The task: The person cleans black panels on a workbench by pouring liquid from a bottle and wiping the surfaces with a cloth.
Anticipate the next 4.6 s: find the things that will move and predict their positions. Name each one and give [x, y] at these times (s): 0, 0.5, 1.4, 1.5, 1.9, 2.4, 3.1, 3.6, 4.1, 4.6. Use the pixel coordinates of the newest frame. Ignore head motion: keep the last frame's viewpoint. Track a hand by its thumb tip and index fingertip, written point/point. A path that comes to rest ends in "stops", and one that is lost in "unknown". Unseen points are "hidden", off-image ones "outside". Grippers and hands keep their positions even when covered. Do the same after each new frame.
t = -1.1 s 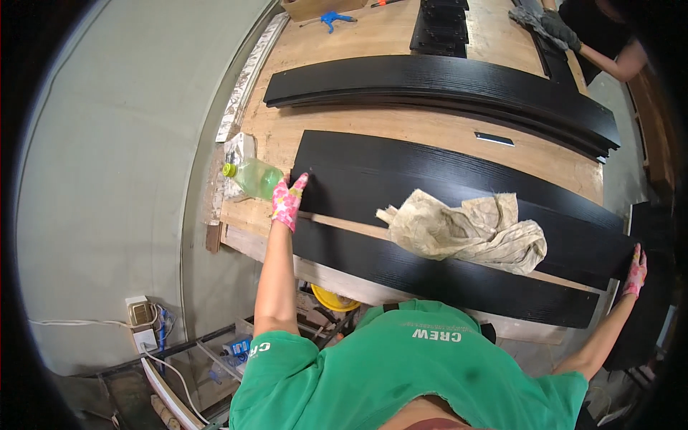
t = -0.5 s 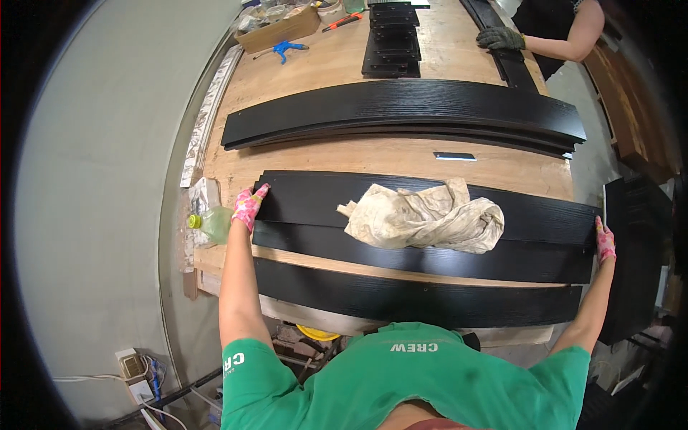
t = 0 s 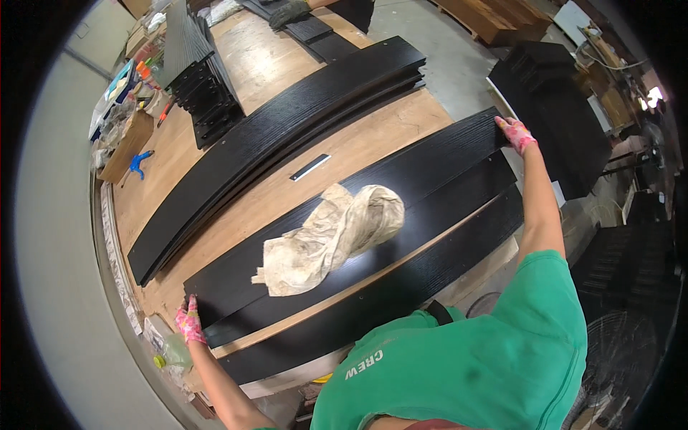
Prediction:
stained beige cloth: [331, 239] [334, 244] [234, 146] [235, 147] [211, 158] [436, 262] [344, 233] [368, 217] [464, 179] [329, 273]
long black wooden panel: [333, 223] [337, 224] [247, 135] [244, 136] [238, 126] stops
long black wooden panel: [382, 301] [382, 301] [382, 301] [382, 301] [382, 301] [350, 287] [356, 272] stops
green plastic bottle with yellow cap: [175, 354] [175, 354] [175, 354] [175, 354] [175, 354] [175, 354] [175, 354] [175, 354] [183, 353] [308, 341]
left hand: [193, 295]/[187, 300] [187, 288]/[187, 302] [129, 247]/[121, 247] [129, 246]/[120, 246] [217, 295]/[211, 287] [345, 330]/[331, 311] [246, 337]/[239, 329] [188, 344]/[172, 351] [176, 341]/[169, 337] [288, 319]/[269, 304]
right hand: [496, 117]/[500, 122] [502, 119]/[510, 135] [394, 33]/[404, 23] [377, 36]/[386, 18] [245, 154]/[228, 138] [471, 263]/[448, 234] [392, 249]/[395, 233] [384, 267]/[374, 262] [456, 215]/[456, 207] [369, 305]/[364, 299]

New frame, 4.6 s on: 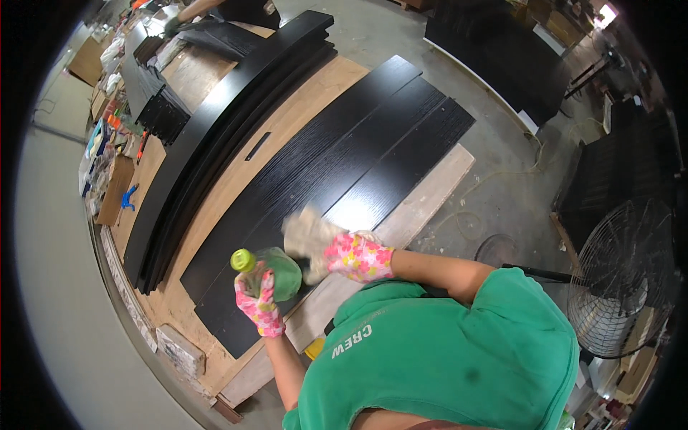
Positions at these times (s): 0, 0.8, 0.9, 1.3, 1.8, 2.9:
stained beige cloth: [311, 240] [303, 314] [303, 314] [303, 314] [303, 314] [365, 274]
green plastic bottle with yellow cap: [271, 274] [245, 335] [256, 350] [240, 366] [207, 370] [206, 356]
flat metal scraper blade: [257, 146] [257, 146] [257, 146] [261, 151] [387, 122] [440, 140]
left hand: [266, 276]/[249, 268] [243, 336]/[235, 339] [259, 354]/[253, 359] [244, 370]/[246, 376] [212, 391]/[205, 377] [363, 286]/[362, 264]
right hand: [347, 253]/[341, 249] [290, 256]/[276, 254] [270, 142]/[257, 134] [279, 143]/[275, 139] [401, 132]/[400, 125] [443, 157]/[437, 152]

